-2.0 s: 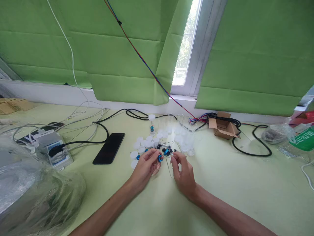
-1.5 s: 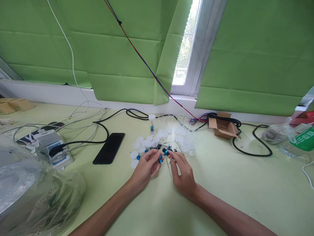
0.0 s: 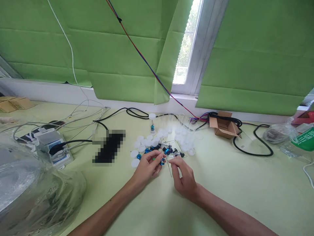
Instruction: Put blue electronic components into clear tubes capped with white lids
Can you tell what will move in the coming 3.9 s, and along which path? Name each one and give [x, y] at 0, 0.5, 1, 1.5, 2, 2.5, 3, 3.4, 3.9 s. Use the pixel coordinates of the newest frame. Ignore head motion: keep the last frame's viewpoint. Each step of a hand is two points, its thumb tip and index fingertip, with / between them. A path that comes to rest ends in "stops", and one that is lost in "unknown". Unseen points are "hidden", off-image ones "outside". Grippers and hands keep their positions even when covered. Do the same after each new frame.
blue electronic component with thin wire leads: [162, 162] [162, 162] [163, 165] [163, 169] [162, 171] [161, 172] [161, 169] [162, 166] [162, 164]
left hand: [165, 153]/[165, 159] [166, 154]/[166, 159] [167, 157]/[168, 163] [169, 160]/[167, 166] [168, 161]/[166, 168] [168, 163]/[166, 170] [167, 161]/[165, 167] [167, 157]/[166, 164] [166, 156]/[166, 163]
right hand: [175, 166]/[168, 164] [174, 165]/[168, 165] [177, 163]/[171, 163] [177, 163]/[170, 163] [176, 165]/[169, 166] [175, 166]/[171, 168] [170, 169]/[166, 167] [168, 170]/[166, 170] [163, 172]/[164, 171]

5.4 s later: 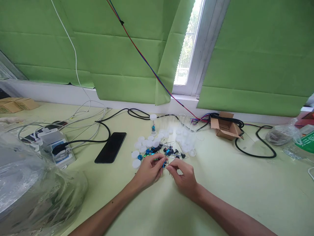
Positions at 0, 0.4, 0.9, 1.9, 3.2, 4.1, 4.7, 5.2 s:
left hand: [167, 158]/[168, 164] [168, 157]/[169, 160] [168, 161]/[169, 159] [168, 164]/[171, 161] [168, 163]/[171, 161] [166, 157]/[166, 156] stops
right hand: [169, 166]/[170, 172] [171, 163]/[170, 169] [176, 157]/[174, 165] [174, 152]/[173, 159] [174, 151]/[173, 156] [175, 152]/[173, 150] [174, 152]/[173, 153] [174, 152]/[175, 157]

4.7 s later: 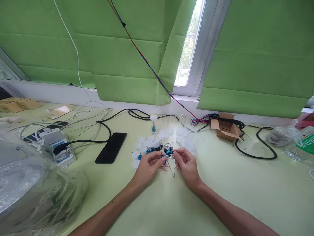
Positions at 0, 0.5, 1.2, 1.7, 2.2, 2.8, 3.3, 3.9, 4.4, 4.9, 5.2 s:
left hand: [168, 158]/[168, 157] [167, 156]/[167, 157] [166, 157]/[167, 156] [162, 151]/[165, 155] [162, 152]/[164, 158] [163, 151]/[164, 157] [163, 152]/[164, 158] [163, 153]/[162, 163] [162, 153]/[163, 161] stops
right hand: [175, 153]/[174, 154] [174, 153]/[175, 158] [175, 154]/[175, 159] [173, 158]/[169, 161] [172, 159]/[168, 164] [171, 158]/[168, 162] [170, 159]/[166, 162] [172, 161]/[166, 164] [174, 163]/[164, 161] [175, 163]/[165, 161] [172, 162]/[167, 160]

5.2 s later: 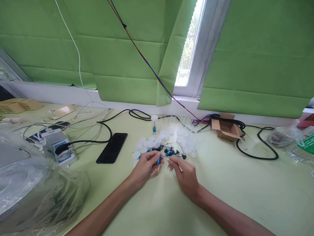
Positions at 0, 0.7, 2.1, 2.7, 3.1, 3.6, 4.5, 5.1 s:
blue electronic component with thin wire leads: [159, 160] [161, 159] [160, 156] [160, 156] [161, 157] [161, 159] [159, 164] [158, 167]
left hand: [163, 153]/[164, 159] [165, 156]/[169, 158] [165, 156]/[166, 160] [165, 157]/[166, 158] [166, 158]/[166, 158] [167, 159]/[167, 159] [165, 154]/[164, 164] [165, 157]/[163, 169]
right hand: [173, 162]/[168, 161] [174, 160]/[172, 167] [171, 158]/[170, 158] [171, 161]/[169, 159] [172, 160]/[171, 162] [174, 160]/[171, 164] [173, 163]/[169, 168] [174, 168]/[166, 166]

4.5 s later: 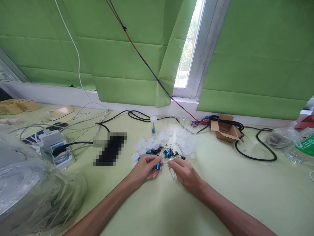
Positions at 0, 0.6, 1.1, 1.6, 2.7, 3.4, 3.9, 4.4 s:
blue electronic component with thin wire leads: [158, 166] [157, 169] [156, 170] [158, 167] [160, 162] stops
left hand: [164, 156]/[163, 166] [164, 159]/[162, 171] [165, 162]/[162, 173] [163, 158]/[163, 167] [166, 161]/[166, 162] [164, 159]/[164, 163] [166, 162]/[166, 162] [167, 160]/[166, 162]
right hand: [172, 165]/[168, 170] [173, 170]/[165, 168] [174, 173]/[164, 170] [171, 167]/[168, 171] [169, 156]/[170, 167] [170, 161]/[171, 151] [174, 160]/[168, 161] [171, 159]/[170, 164]

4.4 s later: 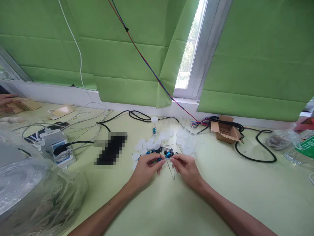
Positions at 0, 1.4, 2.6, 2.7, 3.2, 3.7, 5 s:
right hand: [171, 159]/[171, 164] [171, 163]/[167, 161] [172, 158]/[176, 168] [172, 158]/[174, 167] [172, 161]/[169, 159] [172, 160]/[170, 165] [171, 165]/[165, 162]

